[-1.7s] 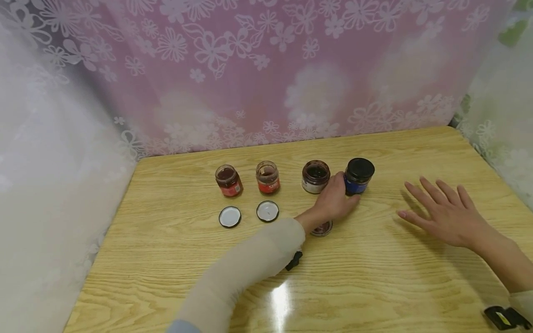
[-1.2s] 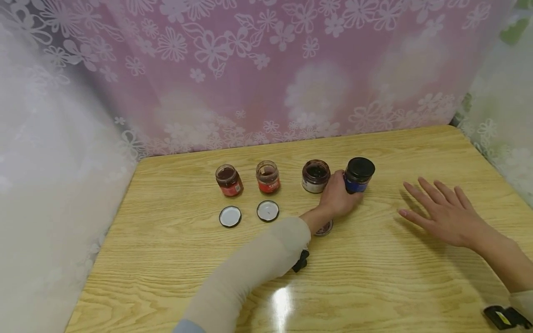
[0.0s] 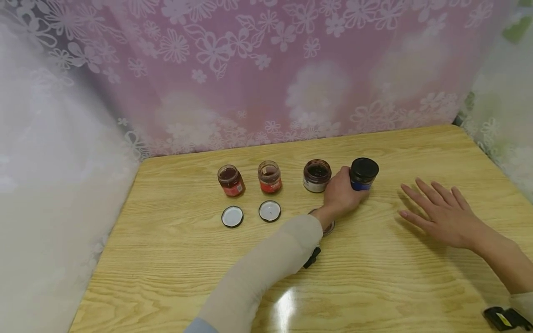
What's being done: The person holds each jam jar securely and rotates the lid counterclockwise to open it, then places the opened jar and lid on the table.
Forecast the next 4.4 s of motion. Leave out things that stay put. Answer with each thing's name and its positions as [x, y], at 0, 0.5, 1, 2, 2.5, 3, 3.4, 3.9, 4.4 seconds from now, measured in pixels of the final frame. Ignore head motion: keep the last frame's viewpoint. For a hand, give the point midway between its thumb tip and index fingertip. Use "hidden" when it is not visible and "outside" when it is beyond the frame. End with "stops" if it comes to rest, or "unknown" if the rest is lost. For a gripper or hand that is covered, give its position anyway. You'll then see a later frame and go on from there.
glass jam jar with blue label: [361, 178] [361, 179] [367, 181] [362, 179] [346, 180] [328, 181] [316, 186] [304, 192] [303, 196]
black jar lid with white inside: [365, 167] [364, 169] [371, 170] [370, 166] [354, 167] [335, 167] [319, 171] [308, 177] [308, 182]
left hand: [365, 181] [365, 182] [371, 184] [369, 180] [355, 182] [337, 183] [327, 187] [316, 193] [313, 198]

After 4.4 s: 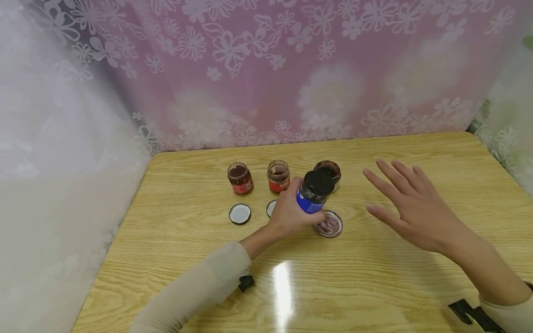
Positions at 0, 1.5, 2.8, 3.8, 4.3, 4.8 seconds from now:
glass jam jar with blue label: [313, 196] [305, 207] [304, 218] [303, 220] [305, 219] [308, 217]
black jar lid with white inside: [319, 182] [315, 195] [316, 205] [317, 207] [325, 202] [345, 201]
left hand: [323, 198] [314, 208] [315, 219] stops
right hand: [372, 191] [315, 192] [311, 204] [314, 207] [323, 201] [346, 200]

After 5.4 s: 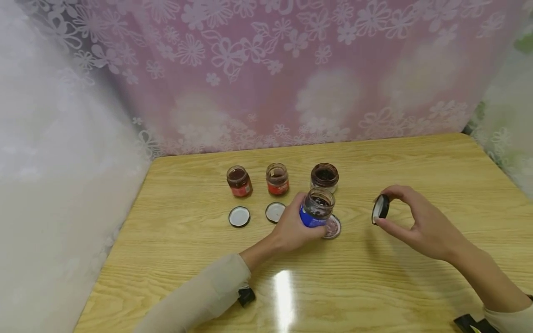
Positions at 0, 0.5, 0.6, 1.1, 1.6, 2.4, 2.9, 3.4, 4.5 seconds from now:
glass jam jar with blue label: [316, 210] [340, 202] [346, 200] [366, 197] [370, 193] [367, 191] [369, 188] [370, 187] [373, 190]
black jar lid with white inside: [381, 209] [391, 217] [391, 218] [397, 227] [399, 227] [405, 231] [397, 237] [386, 242] [396, 245]
left hand: [328, 212] [350, 204] [355, 203] [373, 204] [373, 199] [372, 196] [375, 194] stops
right hand: [382, 209] [393, 215] [394, 216] [399, 224] [399, 226] [404, 231] [399, 236] [387, 239] [396, 243]

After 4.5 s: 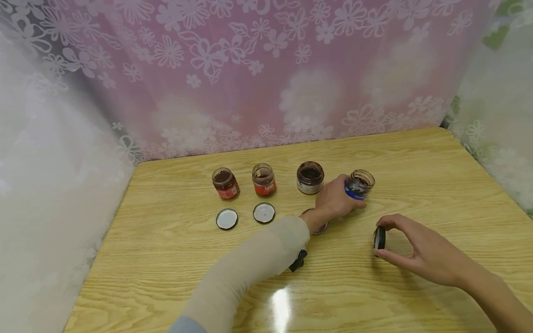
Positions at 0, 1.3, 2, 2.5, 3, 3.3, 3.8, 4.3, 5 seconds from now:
black jar lid with white inside: [380, 240] [376, 229] [376, 224] [375, 219] [370, 216] [368, 214] [364, 217] [363, 220] [361, 221]
left hand: [363, 190] [362, 186] [355, 195] [300, 190] [226, 195] [203, 200] [191, 201] [191, 207] [191, 210]
right hand: [380, 237] [377, 227] [378, 222] [376, 217] [371, 216] [370, 215] [367, 217] [367, 219] [365, 221]

